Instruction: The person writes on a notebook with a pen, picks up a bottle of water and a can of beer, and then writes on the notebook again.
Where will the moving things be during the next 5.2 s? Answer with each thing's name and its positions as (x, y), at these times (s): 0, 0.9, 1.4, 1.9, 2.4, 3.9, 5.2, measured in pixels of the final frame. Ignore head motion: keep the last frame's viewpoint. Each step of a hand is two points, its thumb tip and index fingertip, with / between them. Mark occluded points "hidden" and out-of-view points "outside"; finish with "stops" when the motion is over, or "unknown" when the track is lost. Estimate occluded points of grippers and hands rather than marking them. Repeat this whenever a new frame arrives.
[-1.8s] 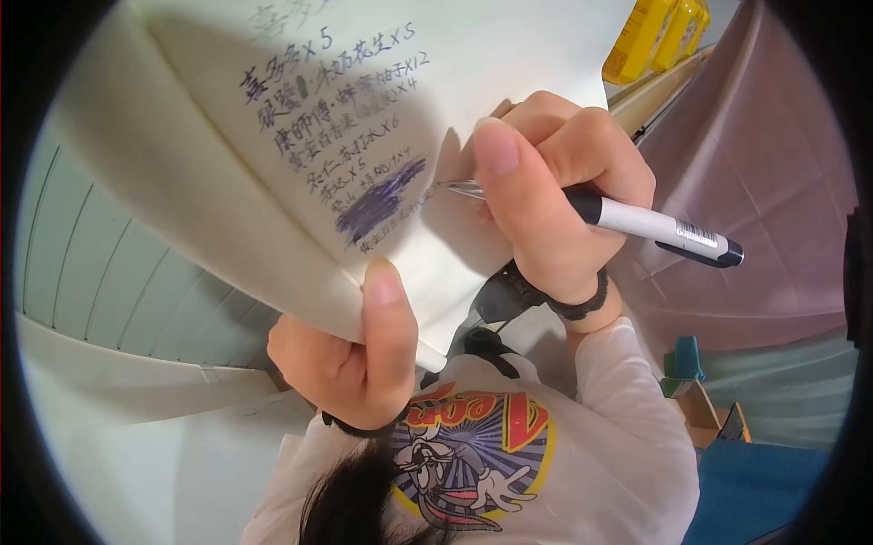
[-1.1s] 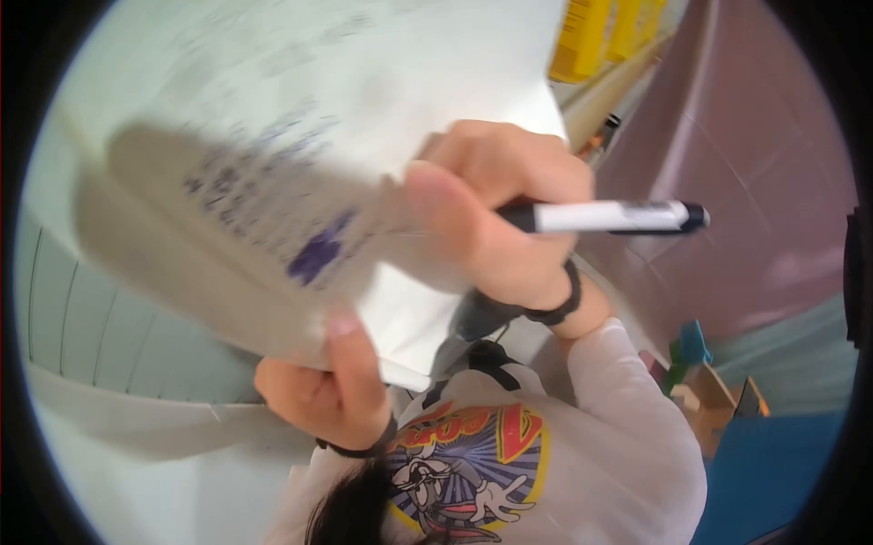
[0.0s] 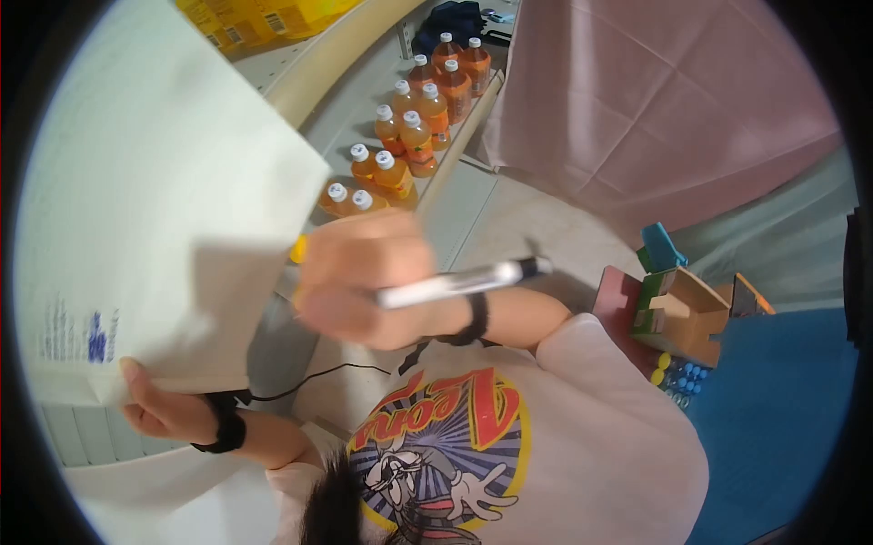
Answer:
white notebook: (164, 218) (448, 262) (532, 229) (583, 167) (417, 117) (146, 244) (136, 226)
black and white pen: (430, 289) (780, 259) (731, 211) (699, 201) (656, 156) (184, 253) (203, 215)
left hand: (124, 366)/(124, 351) (461, 347)/(450, 334) (518, 304)/(510, 292) (556, 244)/(548, 234) (427, 273)/(414, 264) (176, 332)/(176, 317) (168, 326)/(162, 309)
right hand: (303, 301)/(329, 296) (794, 289)/(801, 280) (744, 190)/(708, 207) (709, 173)/(685, 192) (665, 121)/(632, 161) (143, 255)/(178, 250) (153, 207)/(195, 218)

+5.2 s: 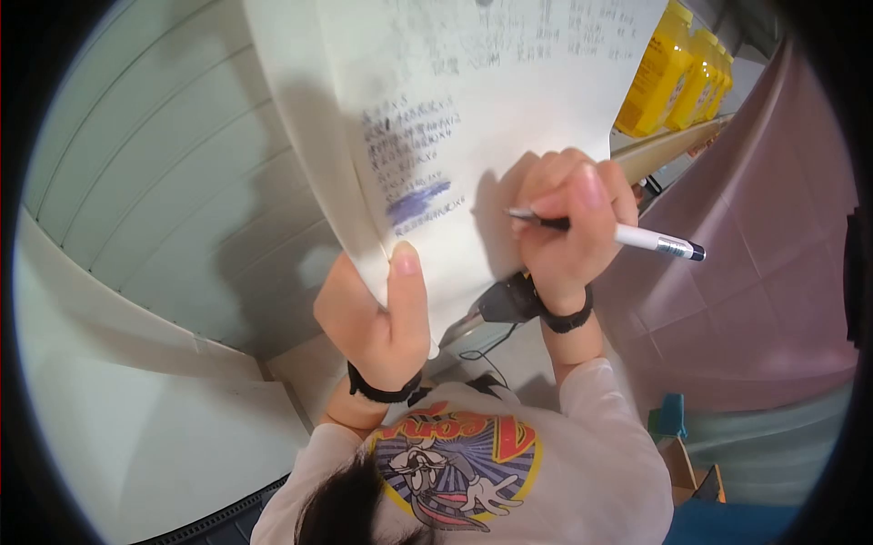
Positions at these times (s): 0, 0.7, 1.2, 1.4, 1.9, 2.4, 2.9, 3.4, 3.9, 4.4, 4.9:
white notebook: (457, 136) (469, 111) (643, 211) (702, 251) (744, 300) (718, 316) (717, 332) (691, 356) (655, 420) (673, 500) outside
black and white pen: (614, 234) (582, 269) (720, 359) (735, 335) (742, 354) (718, 369) (726, 380) (711, 423) (646, 476) (653, 538) outside
left hand: (399, 252)/(393, 228) (397, 256)/(395, 227) (565, 356)/(556, 329) (646, 338)/(640, 311) (706, 352)/(703, 334) (680, 382)/(675, 362) (671, 394)/(668, 372) (624, 397)/(627, 374) (596, 435)/(600, 424) (625, 505)/(622, 499) outside
right hand: (575, 175)/(561, 210) (606, 287)/(574, 200) (747, 354)/(732, 353) (753, 365)/(743, 351) (742, 371)/(744, 356) (720, 381)/(721, 374) (724, 400)/(730, 377) (697, 430)/(710, 401) (648, 469)/(655, 455) (657, 530)/(660, 528) outside

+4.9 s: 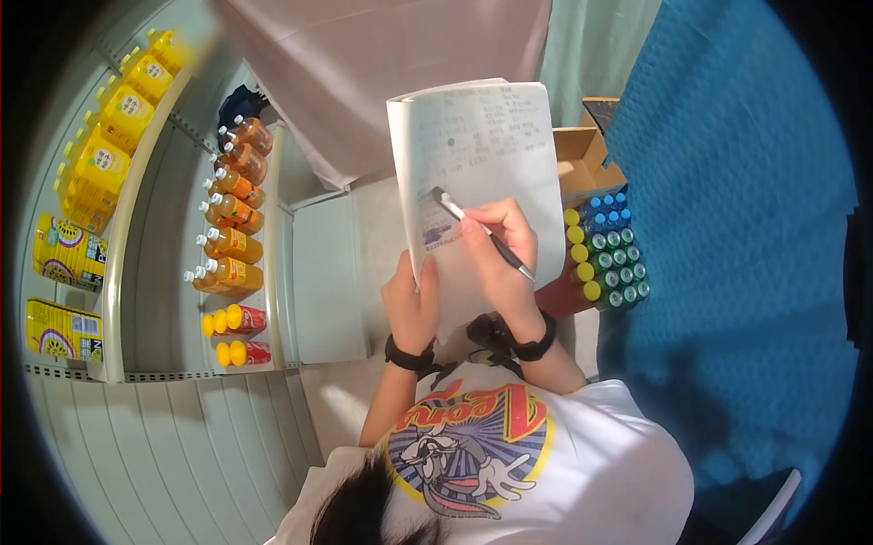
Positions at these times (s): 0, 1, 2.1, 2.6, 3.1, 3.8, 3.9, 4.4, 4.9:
white notebook: (477, 191) (438, 295) (503, 265) (502, 240) (514, 195) (560, 206) (554, 208) (522, 230) (510, 241)
black and white pen: (482, 233) (491, 287) (568, 273) (569, 245) (516, 236) (579, 217) (611, 210) (610, 220) (599, 214)
left hand: (428, 260)/(428, 258) (423, 337)/(421, 324) (466, 288)/(464, 280) (460, 275)/(463, 263) (463, 234)/(470, 225) (527, 225)/(526, 225) (529, 229)/(527, 228) (512, 254)/(507, 252) (502, 263)/(496, 264)
right hand: (470, 223)/(471, 222) (482, 285)/(480, 285) (574, 266)/(568, 277) (579, 251)/(571, 242) (511, 233)/(505, 226) (578, 211)/(571, 209) (610, 204)/(597, 203) (606, 215)/(607, 215) (591, 216)/(602, 213)

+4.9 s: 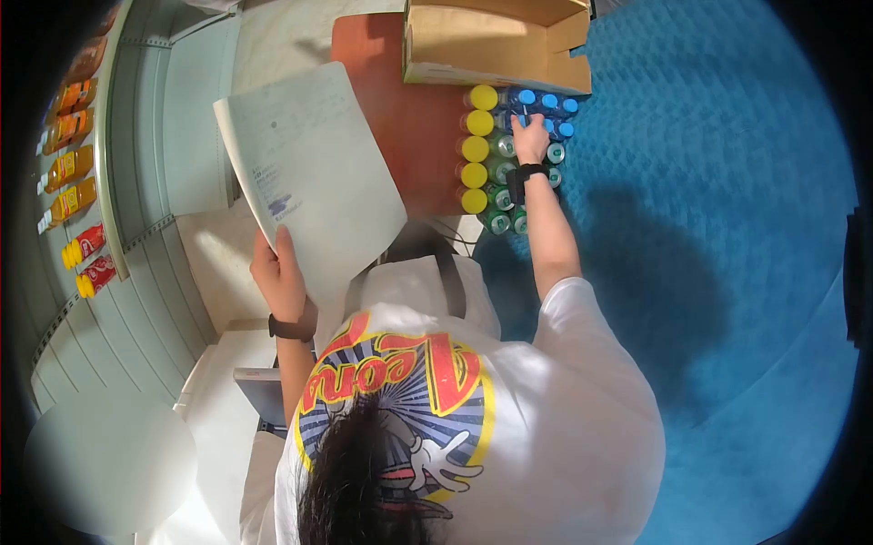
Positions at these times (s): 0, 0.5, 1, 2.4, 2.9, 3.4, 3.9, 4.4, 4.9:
white notebook: (314, 177) (332, 171) (350, 176) (370, 177) (368, 179) (360, 174) (358, 192) (357, 200) (374, 192)
black and white pen: (527, 119) (610, 152) (534, 96) (573, 123) (549, 120) (527, 117) (521, 111) hidden hidden
clear water bottle with blue cap: (517, 121) (535, 139) (457, 214) (534, 130) (519, 122) (513, 124) (511, 116) (511, 117) hidden
left hand: (282, 229)/(284, 217) (293, 223)/(294, 207) (295, 234)/(305, 220) (308, 235)/(316, 222) (310, 244)/(316, 227) (300, 250)/(307, 232) (303, 259)/(309, 247) (302, 271)/(306, 246) (302, 270)/(313, 235)
right hand: (513, 117)/(533, 118) (586, 128)/(586, 131) (492, 98)/(477, 117) (548, 116)/(563, 122) (526, 112)/(546, 110) (511, 118)/(528, 120) (506, 115)/(522, 118) (508, 111)/(525, 113) (515, 140)/(474, 135)

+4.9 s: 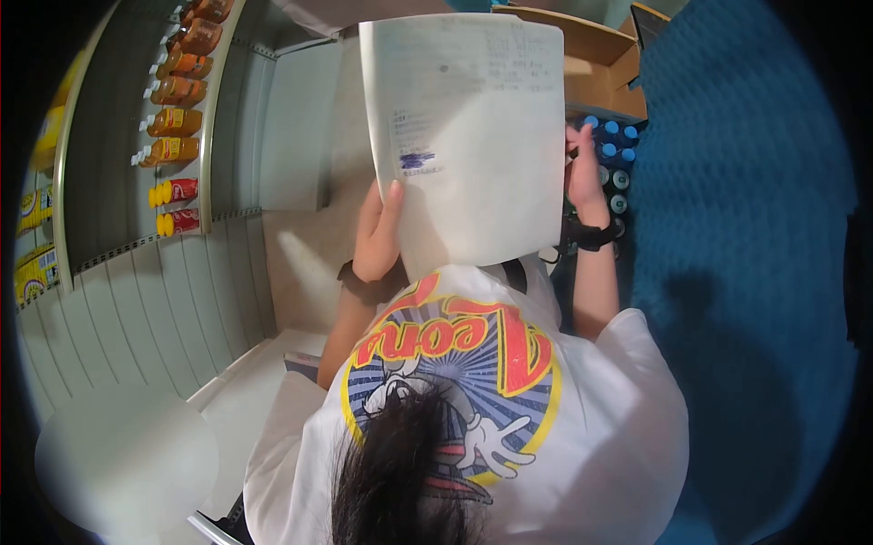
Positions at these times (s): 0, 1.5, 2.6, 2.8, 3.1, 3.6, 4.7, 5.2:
white notebook: (467, 139) (424, 150) (431, 140) (425, 143) (417, 142) (429, 138) (445, 128) (455, 133)
black and white pen: hidden (601, 153) (649, 124) (602, 102) (578, 91) (620, 130) (585, 142) hidden
clear water bottle with blue cap: hidden (584, 144) (587, 144) (536, 146) (510, 139) (591, 136) (580, 145) (581, 143)
left hand: (399, 187)/(413, 170) (375, 174)/(375, 167) (375, 172)/(380, 164) (372, 177)/(377, 166) (367, 178)/(376, 167) (377, 168)/(381, 156) (384, 161)/(392, 156) (394, 157)/(402, 143)
right hand: (577, 128)/(545, 127) (588, 151)/(605, 152) (634, 105)/(619, 100) (581, 85)/(558, 87) (554, 80)/(535, 86) (603, 120)/(615, 122) (577, 144)/(592, 146) (584, 135)/(603, 141)

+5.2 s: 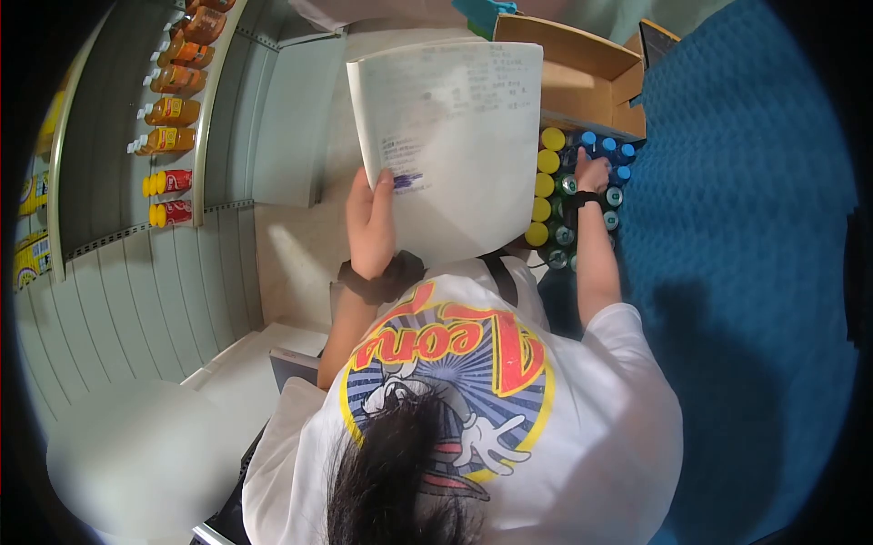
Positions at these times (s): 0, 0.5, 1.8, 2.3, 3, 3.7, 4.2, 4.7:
white notebook: (450, 153) (454, 150) (439, 155) (438, 159) (426, 160) (412, 169) (421, 170) (429, 157)
black and white pen: hidden hidden (573, 243) hidden hidden (648, 447) (603, 472) (619, 495)
clear water bottle with blue cap: (576, 159) (590, 170) stops
green Heineken beer can: (555, 258) (555, 258) (555, 258) (557, 256) (561, 286) (553, 442) outside outside
left hand: (388, 175)/(397, 159) (383, 176)/(387, 163) (377, 179)/(382, 165) (378, 178)/(383, 165) (365, 158)/(375, 145) (352, 152)/(368, 140) stops
right hand: (580, 151)/(598, 158) (533, 163)/(518, 163) (572, 240)/(580, 236) (544, 255)/(570, 254) (560, 292)/(581, 291) (601, 461)/(653, 357) (677, 512)/(691, 531) (698, 510)/(703, 538)

